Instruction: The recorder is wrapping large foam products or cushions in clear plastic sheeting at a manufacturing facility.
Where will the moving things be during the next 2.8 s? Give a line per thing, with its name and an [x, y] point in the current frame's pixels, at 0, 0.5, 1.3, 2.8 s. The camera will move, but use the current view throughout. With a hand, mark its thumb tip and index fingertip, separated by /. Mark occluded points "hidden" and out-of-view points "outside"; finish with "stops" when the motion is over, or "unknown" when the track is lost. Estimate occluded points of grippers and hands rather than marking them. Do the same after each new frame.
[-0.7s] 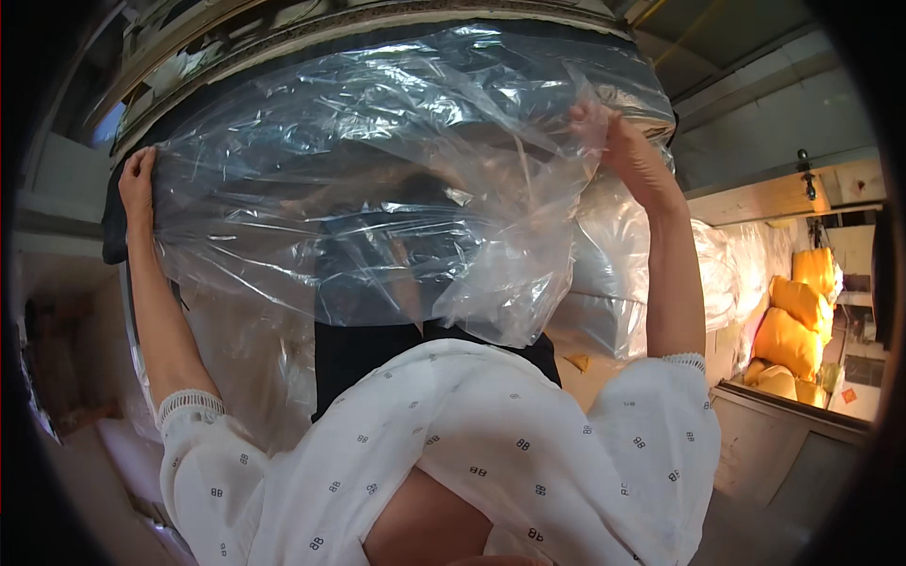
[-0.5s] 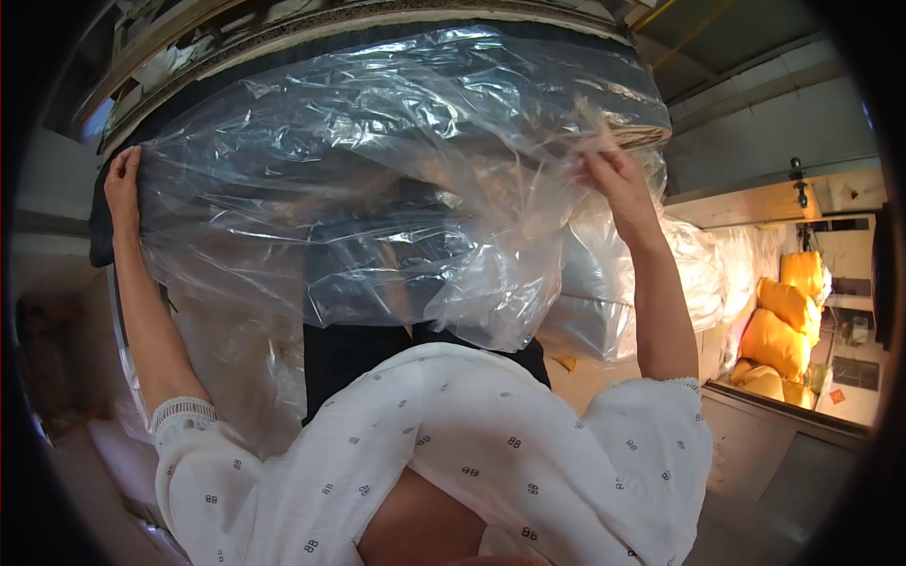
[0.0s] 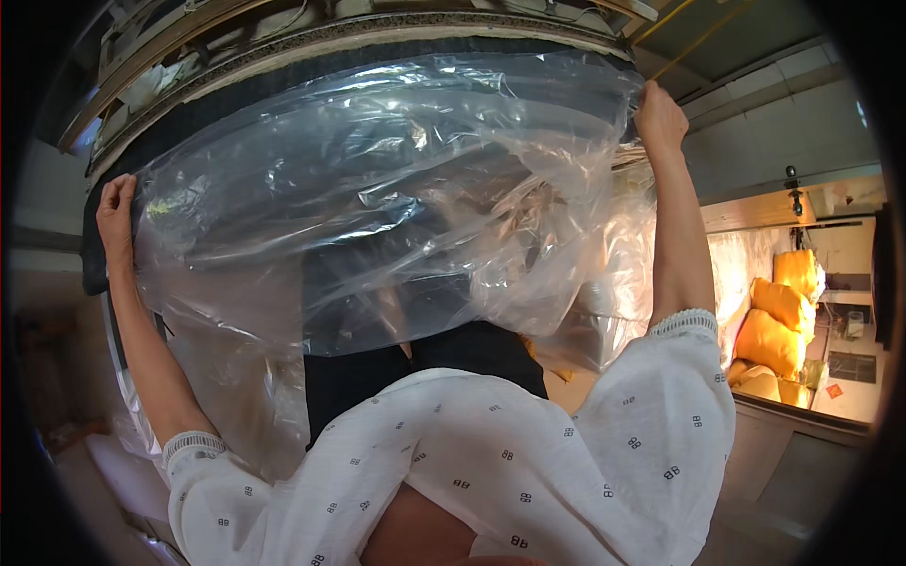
clear plastic sheet: [385, 205] [376, 225] [392, 268] [371, 170]
left hand: [129, 180]/[129, 177] [61, 280]/[60, 277] [128, 415]/[124, 408] [114, 145]/[109, 159]
right hand: [639, 94]/[643, 89] [546, 135]/[563, 102] [567, 82]/[572, 75] [586, 33]/[603, 37]

